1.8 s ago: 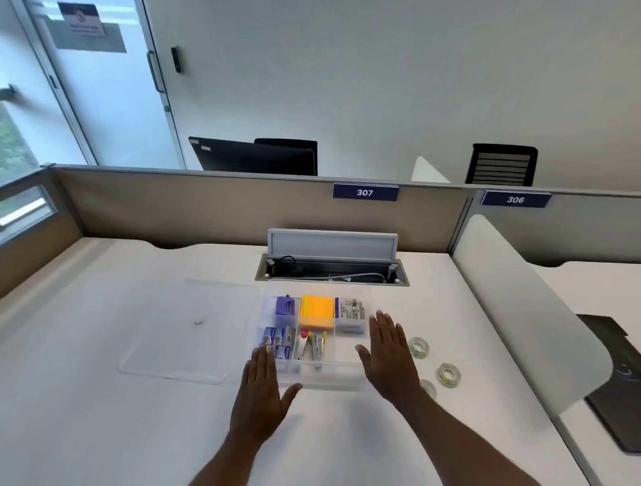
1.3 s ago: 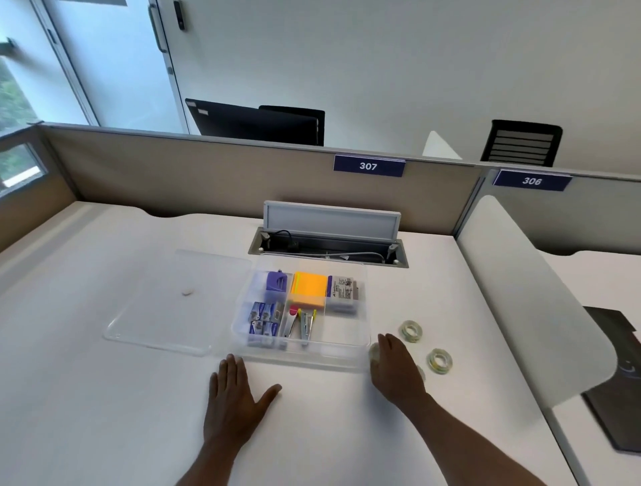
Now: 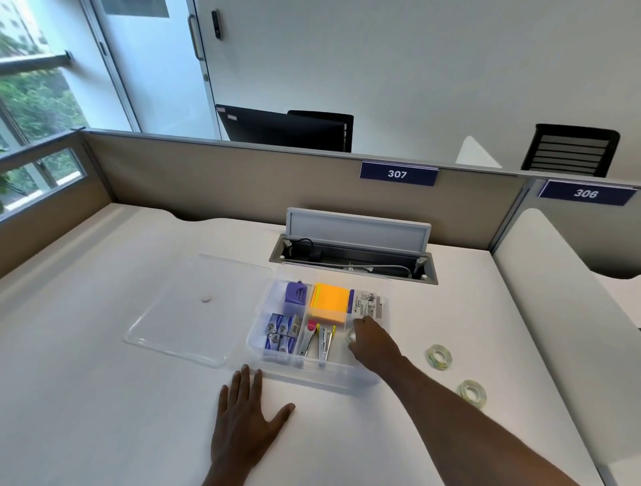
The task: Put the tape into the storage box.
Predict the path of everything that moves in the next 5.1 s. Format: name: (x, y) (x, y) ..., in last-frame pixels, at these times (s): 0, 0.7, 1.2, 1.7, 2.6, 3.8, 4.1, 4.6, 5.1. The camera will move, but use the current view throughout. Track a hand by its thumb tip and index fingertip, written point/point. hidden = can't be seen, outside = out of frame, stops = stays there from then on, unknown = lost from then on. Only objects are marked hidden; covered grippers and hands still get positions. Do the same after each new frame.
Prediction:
clear tape roll: (439, 357) (429, 344) (422, 335) (355, 339) (358, 361) stops
clear tape roll: (442, 413) (442, 413) (442, 413) (442, 413) (442, 413) (442, 413) (442, 413) (425, 395) (372, 343)
right hand: (351, 339)/(354, 327) (430, 339)/(437, 332) (420, 340)/(423, 328) (358, 345)/(348, 329) (458, 381)/(471, 377) (372, 322)/(367, 311) (420, 343)/(431, 344) (427, 390)/(425, 388) (375, 346)/(368, 329)

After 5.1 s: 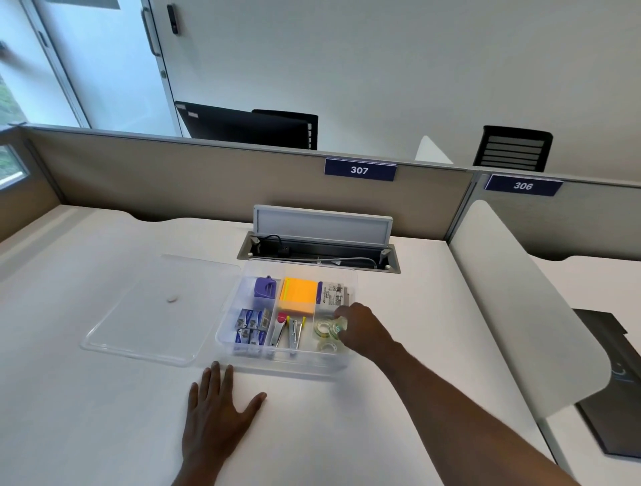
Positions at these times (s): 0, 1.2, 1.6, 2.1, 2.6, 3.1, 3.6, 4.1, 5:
clear tape roll: (330, 329) (330, 329) (330, 329) (318, 324) stops
clear tape roll: (339, 327) (323, 343) stops
right hand: (342, 331)/(335, 316) (341, 315)/(342, 313) (335, 321)/(334, 319) (330, 323)/(330, 319) (327, 321)/(326, 316) (326, 318)/(329, 312) (330, 330)/(335, 321) (330, 337)/(334, 326) (330, 340)/(333, 331)

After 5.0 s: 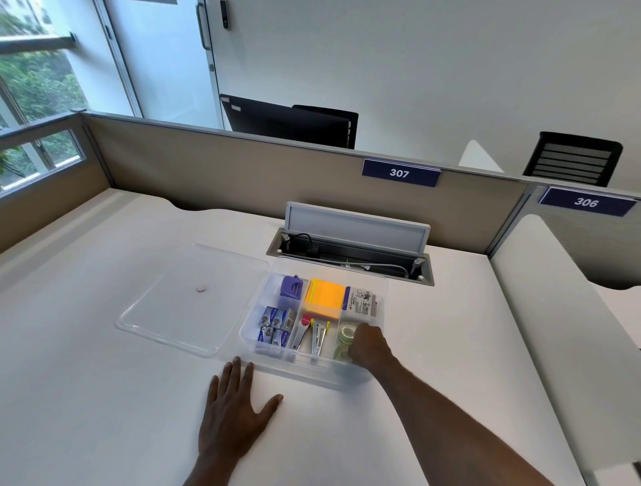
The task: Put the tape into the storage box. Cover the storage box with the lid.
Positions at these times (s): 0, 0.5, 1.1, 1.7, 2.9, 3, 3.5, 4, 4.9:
clear plastic lid: (197, 297) (197, 297) (197, 297) (199, 294) (206, 263) (217, 255) (275, 207) (337, 220) (322, 294)
left hand: (278, 395)/(248, 363) (278, 395)/(249, 362) (197, 332)/(200, 332) (164, 305)/(146, 292) (151, 256)/(143, 279) (165, 249)/(159, 267) (221, 186)/(212, 190) (274, 211)/(263, 210) (261, 272)/(259, 274)
right hand: (354, 350)/(357, 340) (352, 311)/(356, 313) (249, 290)/(260, 283) (222, 308)/(228, 310) (252, 274)/(251, 273) (265, 275)/(260, 274) (348, 222)/(324, 238) (405, 206)/(363, 223) (388, 285)/(379, 300)

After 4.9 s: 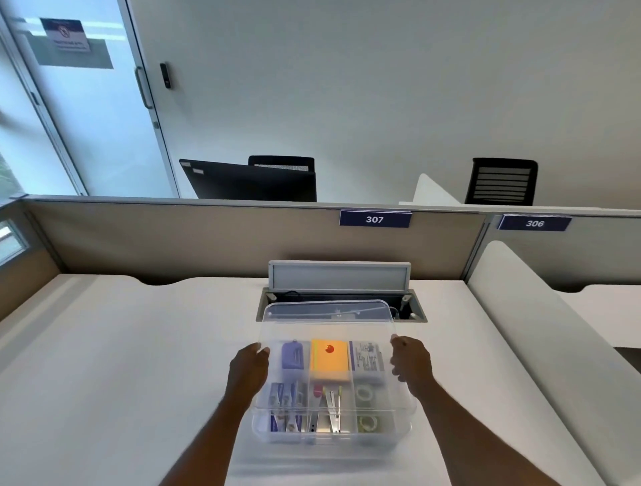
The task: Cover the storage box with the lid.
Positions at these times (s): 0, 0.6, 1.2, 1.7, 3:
clear plastic lid: (330, 358) (330, 377) stops
left hand: (265, 351)/(260, 351) (262, 373)/(259, 358) (264, 372)/(261, 356) (261, 349)/(263, 362) (271, 340)/(268, 340)
right hand: (395, 337)/(389, 355) (398, 360)/(393, 374) (397, 361)/(394, 380) (392, 361)/(396, 350) (389, 334)/(385, 323)

